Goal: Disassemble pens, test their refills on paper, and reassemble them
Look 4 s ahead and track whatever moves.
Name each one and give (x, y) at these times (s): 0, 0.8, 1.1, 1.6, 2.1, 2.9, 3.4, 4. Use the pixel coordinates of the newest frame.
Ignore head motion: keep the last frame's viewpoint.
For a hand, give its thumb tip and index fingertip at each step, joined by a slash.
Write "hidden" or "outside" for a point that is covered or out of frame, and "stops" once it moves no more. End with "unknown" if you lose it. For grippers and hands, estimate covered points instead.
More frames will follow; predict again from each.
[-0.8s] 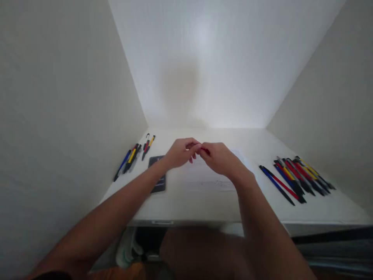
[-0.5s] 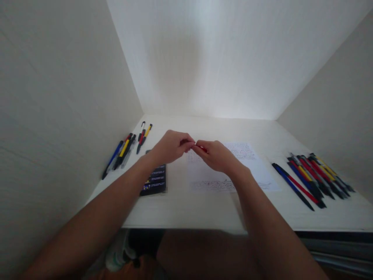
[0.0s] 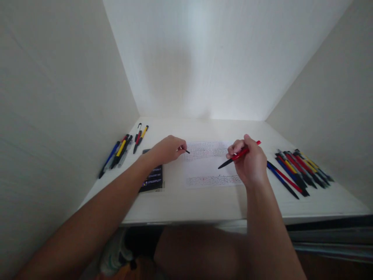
red pen barrel: (246, 151) (232, 149) (230, 150) (233, 150) (229, 150) (223, 154) (227, 159) (228, 157)
black pen grip tip: (225, 163) (213, 157) (218, 160) (218, 158) (212, 154) (205, 156) (215, 168) (219, 166)
left hand: (185, 150)/(186, 152) (212, 161)/(204, 164) (217, 163)/(210, 173) (217, 160)/(214, 169) (208, 154)/(205, 155) (207, 157)/(203, 160) (219, 169)/(209, 179) (221, 168)/(212, 180)
right hand: (245, 135)/(239, 153) (223, 141)/(221, 156) (224, 141)/(225, 157) (227, 143)/(229, 156) (230, 142)/(229, 151) (223, 147)/(224, 157) (227, 150)/(231, 164) (226, 149)/(226, 159)

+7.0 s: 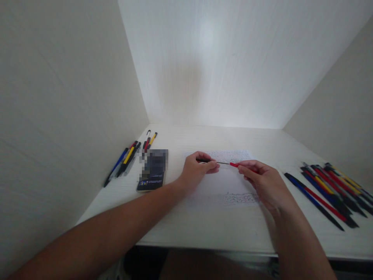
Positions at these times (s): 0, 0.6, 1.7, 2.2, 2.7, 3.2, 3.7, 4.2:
red pen barrel: (241, 166) (253, 165) hidden hidden hidden hidden hidden hidden
black pen grip tip: (204, 161) (198, 158) (208, 163) (203, 159) (195, 151) (188, 142) stops
thin pen refill: (222, 163) (211, 158) (227, 165) (239, 165) (237, 164) (245, 166) stops
small metal spring: hidden hidden hidden (228, 170) (193, 163) stops
left hand: (220, 163)/(211, 160) (209, 157)/(200, 153) (226, 165)/(218, 163) (206, 161)/(210, 162) (203, 162)/(205, 164) (225, 189)/(226, 187) (211, 177)/(222, 176) (191, 161)/(199, 161)
right hand: (237, 167)/(237, 165) (251, 165)/(254, 156) (230, 166)/(228, 163) (246, 156)/(244, 162) (245, 157)/(241, 162) (254, 153)/(251, 162) (242, 156)/(244, 161) (241, 157)/(241, 165)

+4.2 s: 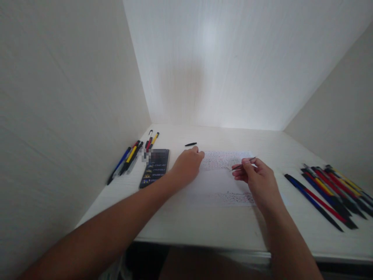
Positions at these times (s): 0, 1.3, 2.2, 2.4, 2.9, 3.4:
thin pen refill: (243, 165) (246, 162) (238, 164) (235, 166) (239, 165) (242, 164)
left hand: (192, 160)/(200, 161) (233, 204)/(220, 185) (243, 228)/(233, 207) stops
right hand: (242, 158)/(241, 166) (237, 160)/(241, 162) (230, 166)/(230, 171) (228, 167)/(229, 173) (231, 165)/(232, 171) (234, 164)/(234, 169)

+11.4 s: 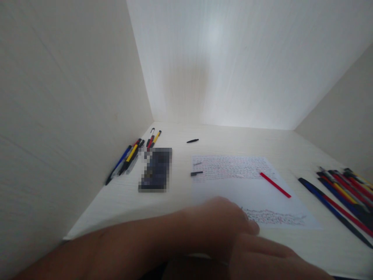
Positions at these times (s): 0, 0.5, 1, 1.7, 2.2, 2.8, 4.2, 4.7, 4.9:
thin pen refill: hidden hidden outside (248, 206) (249, 206) (247, 207) (222, 172) stops
left hand: (248, 259)/(242, 240) (248, 256)/(242, 237) (221, 179)/(219, 177) (211, 210)/(216, 170) (208, 207)/(216, 170) (204, 206)/(214, 168) (200, 209)/(211, 166) stops

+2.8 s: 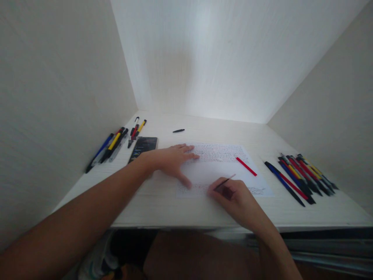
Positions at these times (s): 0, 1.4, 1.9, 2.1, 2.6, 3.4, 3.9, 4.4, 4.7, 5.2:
thin pen refill: (222, 184) (204, 157) (204, 158) (204, 158) (205, 157) (205, 158) (206, 157) (261, 142) (235, 157) (240, 152)
right hand: (211, 191)/(210, 195) (195, 163)/(195, 163) (196, 163)/(195, 163) (196, 162)/(195, 163) (197, 163)/(195, 163) (196, 162)/(196, 164) (197, 163)/(196, 163) (248, 138)/(243, 136) (230, 153)/(223, 152) (233, 149)/(229, 144)

